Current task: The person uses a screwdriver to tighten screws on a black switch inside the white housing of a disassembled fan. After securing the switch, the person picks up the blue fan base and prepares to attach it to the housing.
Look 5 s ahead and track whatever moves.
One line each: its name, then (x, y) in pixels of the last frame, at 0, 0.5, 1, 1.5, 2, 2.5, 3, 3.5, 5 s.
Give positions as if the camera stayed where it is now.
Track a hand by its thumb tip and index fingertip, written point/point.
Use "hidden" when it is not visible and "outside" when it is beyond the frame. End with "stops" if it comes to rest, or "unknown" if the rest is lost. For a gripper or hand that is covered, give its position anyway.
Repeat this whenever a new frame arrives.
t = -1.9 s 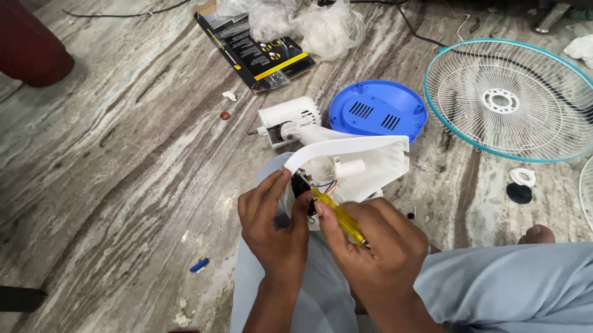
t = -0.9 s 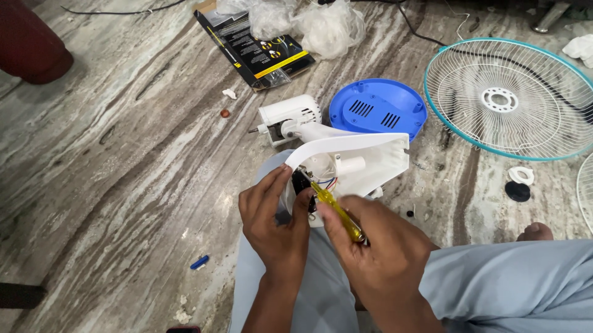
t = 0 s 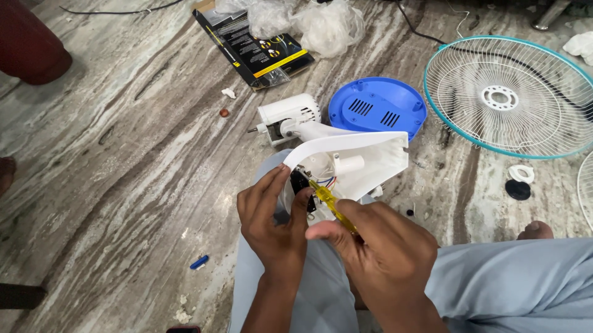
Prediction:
yellow screwdriver: (331, 202) (325, 201) (319, 203) (327, 200) (321, 208) (328, 201) (319, 209) (327, 201) (317, 203)
right hand: (314, 226)/(340, 202) (326, 211)/(340, 191) (323, 223)/(335, 202) (314, 218)/(341, 207) (320, 225)/(331, 205) (327, 209)/(344, 186) (320, 226)/(327, 204) (331, 208)/(348, 189) (319, 217)/(323, 196)

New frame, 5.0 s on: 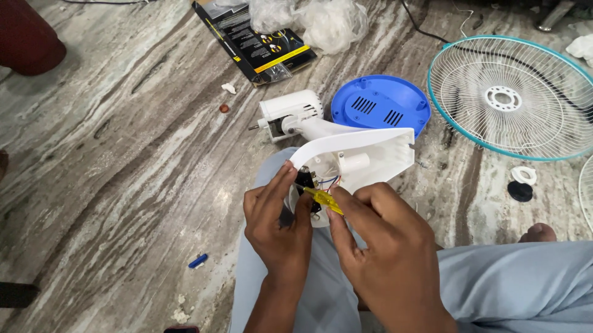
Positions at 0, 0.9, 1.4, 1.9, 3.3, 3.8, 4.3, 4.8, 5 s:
yellow screwdriver: (328, 201) (334, 204) (325, 205) (336, 193) (338, 206) (330, 197) (326, 201) (340, 199) (338, 201)
left hand: (308, 195)/(293, 168) (310, 195)/(293, 168) (312, 194)/(295, 168) (314, 195)/(300, 169) (311, 194)/(301, 169) (310, 195)/(301, 168) (311, 195)/(303, 170) stops
right hand: (330, 215)/(334, 193) (336, 218)/(342, 198) (321, 219)/(330, 202) (342, 180)/(358, 206) (330, 195)/(338, 195) (322, 220)/(334, 191) (325, 217)/(328, 199) (342, 204)/(334, 188) (334, 208)/(329, 188)

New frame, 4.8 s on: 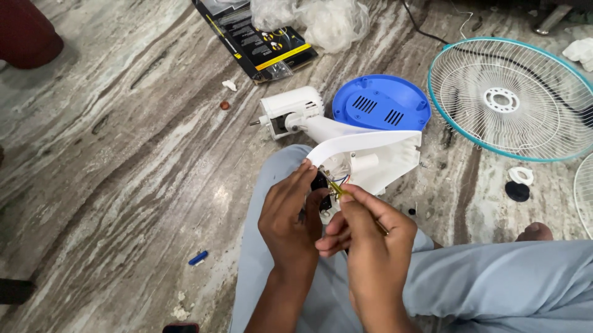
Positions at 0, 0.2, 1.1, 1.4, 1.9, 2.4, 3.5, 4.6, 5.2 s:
yellow screwdriver: (345, 196) (343, 198) (340, 200) (340, 194) (376, 192) (391, 191) (438, 157) (421, 164) (453, 156)
left hand: (316, 192)/(311, 167) (317, 193)/(311, 167) (317, 193)/(311, 165) (316, 193)/(309, 163) (324, 190)/(307, 163) (321, 188)/(304, 160) (329, 179)/(304, 167) (326, 185)/(322, 162) (328, 192)/(323, 162)
right hand: (347, 201)/(338, 185) (339, 206)/(333, 185) (337, 201)/(337, 211) (344, 196)/(336, 220) (385, 199)/(373, 189) (400, 203)/(386, 188) (427, 160)/(429, 160) (426, 169)/(431, 168) (427, 159)/(427, 156)

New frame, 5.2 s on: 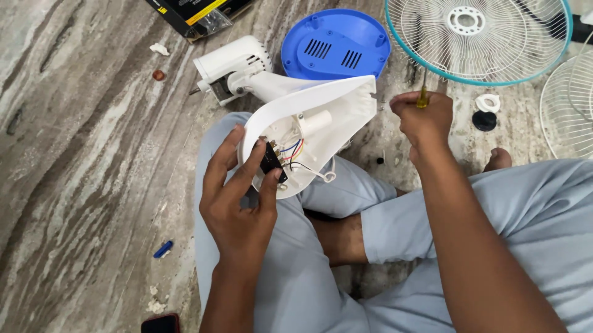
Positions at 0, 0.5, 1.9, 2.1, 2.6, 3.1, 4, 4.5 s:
yellow screwdriver: (423, 98) (424, 132) (304, 200) (301, 202) (297, 203) (296, 203) (289, 206) (295, 201)
white fan housing with motor: (304, 126) (291, 125) (283, 130) stops
left hand: (277, 173)/(261, 141) (259, 171)/(237, 151) (235, 202)/(224, 153) (235, 202)/(226, 154) (238, 200)/(232, 154) (247, 201)/(251, 177) (253, 205)/(249, 172) (262, 203)/(249, 169)
right hand: (394, 105)/(394, 101) (367, 121)/(371, 114) (273, 199)/(267, 189) (271, 198)/(267, 189) (269, 199)/(271, 191) (276, 198)/(270, 190) (275, 195)/(274, 190) (276, 195)/(276, 189)

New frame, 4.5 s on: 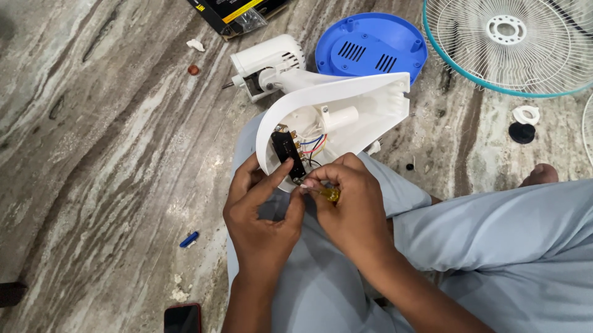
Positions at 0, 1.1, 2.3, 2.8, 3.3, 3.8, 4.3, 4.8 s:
yellow screwdriver: (329, 193) (347, 228) (338, 220) (336, 215) (336, 222) (340, 216) stops
right hand: (310, 186)/(311, 180) (346, 234)/(347, 206) (337, 231)/(344, 213) (332, 218)/(342, 209) (334, 226)/(344, 209) (332, 214)/(348, 206) (338, 227)/(344, 209) (333, 219)/(347, 204)

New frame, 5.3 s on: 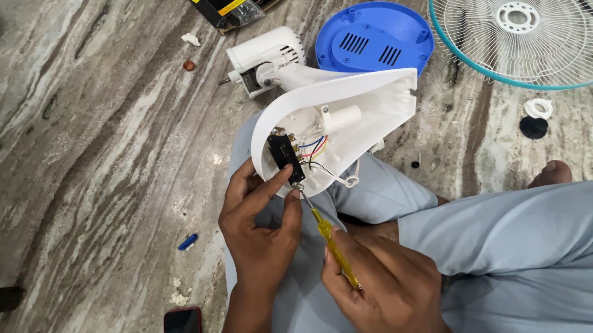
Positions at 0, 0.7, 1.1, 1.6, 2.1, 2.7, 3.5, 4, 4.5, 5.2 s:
yellow screwdriver: (330, 238) (328, 235) (329, 236) (337, 231) (327, 234) (340, 221) (330, 230) stops
right hand: (332, 250)/(341, 232) (321, 250)/(337, 231) (331, 248)/(340, 228) (328, 235)/(350, 223) (330, 246)/(339, 232) (339, 225)/(357, 205) (329, 240)/(344, 232) (322, 246)/(339, 222) (321, 239)/(335, 229) (331, 242)/(334, 222)

